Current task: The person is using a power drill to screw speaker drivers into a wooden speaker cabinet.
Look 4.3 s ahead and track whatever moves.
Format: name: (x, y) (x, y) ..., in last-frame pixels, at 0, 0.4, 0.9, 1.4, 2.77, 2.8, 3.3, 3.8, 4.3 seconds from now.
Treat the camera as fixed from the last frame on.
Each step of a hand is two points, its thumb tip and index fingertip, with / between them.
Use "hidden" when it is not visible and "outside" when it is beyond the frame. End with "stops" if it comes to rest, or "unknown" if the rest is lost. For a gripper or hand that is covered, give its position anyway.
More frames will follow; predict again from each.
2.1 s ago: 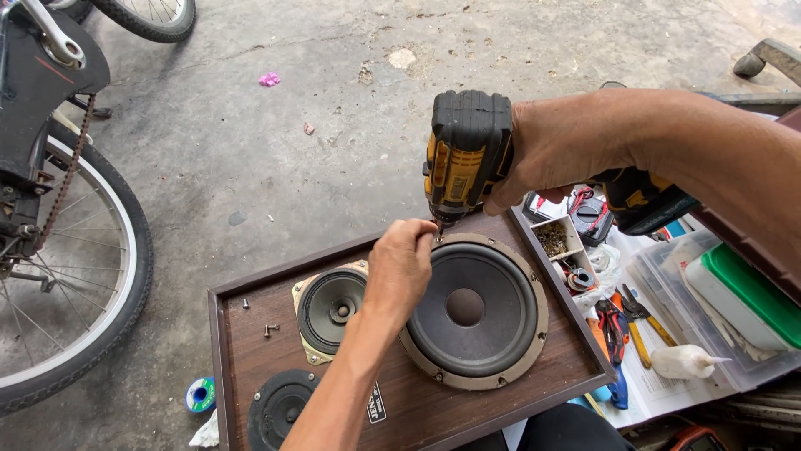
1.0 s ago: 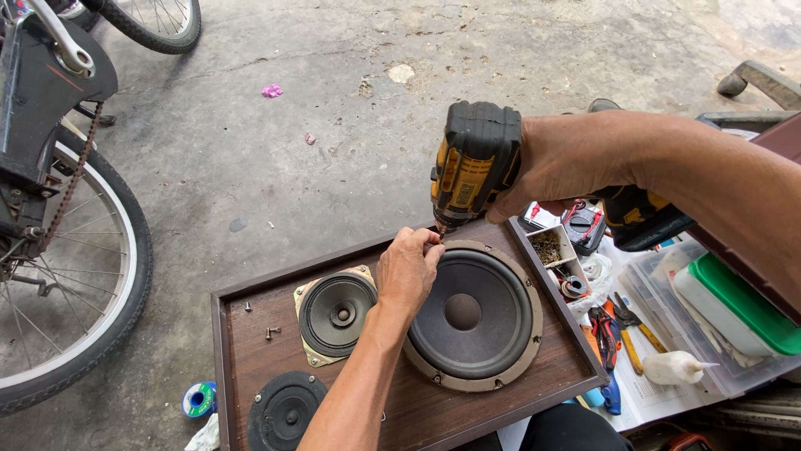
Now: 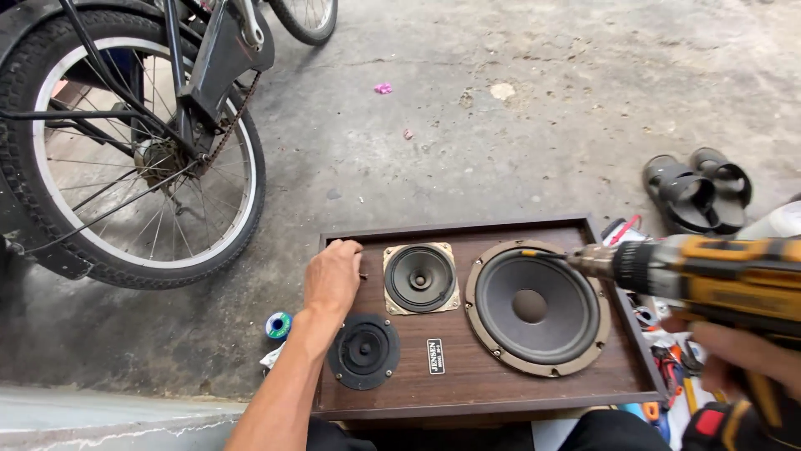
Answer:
yellow and black cordless drill: (732, 286) (602, 223) (558, 210) (554, 211) (533, 186) (534, 187) (541, 191) (530, 235) (529, 239)
small metal screw: (429, 233) (341, 245) stops
left hand: (363, 256)/(361, 246) (546, 247)/(544, 195) (530, 233)/(530, 190) (527, 235)/(527, 191) (472, 217)/(479, 233) (469, 229)/(479, 236) (467, 259)/(483, 246) (484, 298)/(484, 290) (485, 302)/(486, 292)
right hand: (700, 326)/(672, 323) (571, 279)/(563, 247) (540, 263)/(539, 258) (537, 262)/(535, 257) (532, 240)/(530, 217) (532, 241)/(531, 217) (536, 243)/(519, 221) (528, 296)/(506, 272) (524, 296)/(507, 283)

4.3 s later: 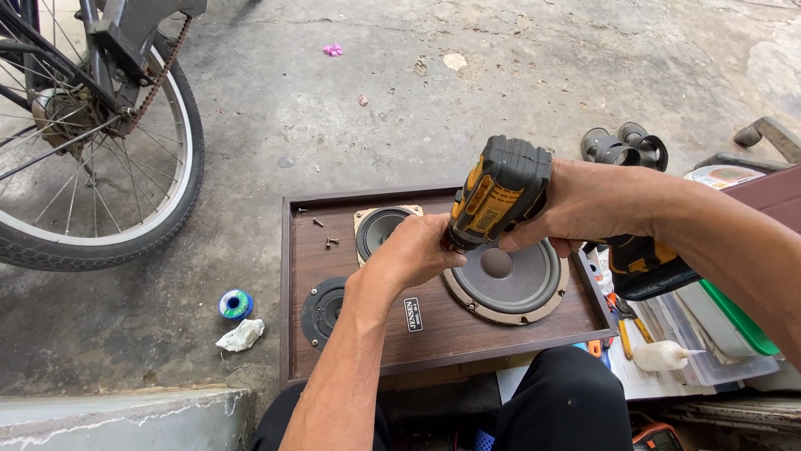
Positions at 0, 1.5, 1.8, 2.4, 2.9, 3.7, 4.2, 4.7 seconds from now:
left hand: (458, 261)/(459, 252) (472, 272)/(462, 225) (466, 262)/(478, 233) (476, 266)/(452, 234) (445, 261)/(453, 257) (436, 274)/(440, 266) (432, 271)/(438, 267) (441, 269)/(437, 266)
right hand: (505, 247)/(485, 237) (512, 249)/(481, 235) (512, 250)/(486, 237) (521, 250)/(493, 238) (523, 242)/(489, 226) (514, 239)/(474, 225) (515, 237)/(484, 225) (519, 241)/(487, 224)

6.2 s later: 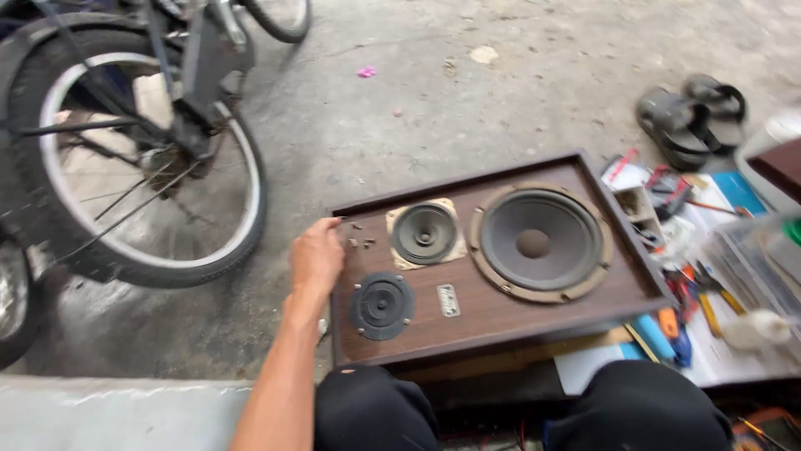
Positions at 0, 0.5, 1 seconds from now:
right hand: (744, 356)/(724, 343) outside outside

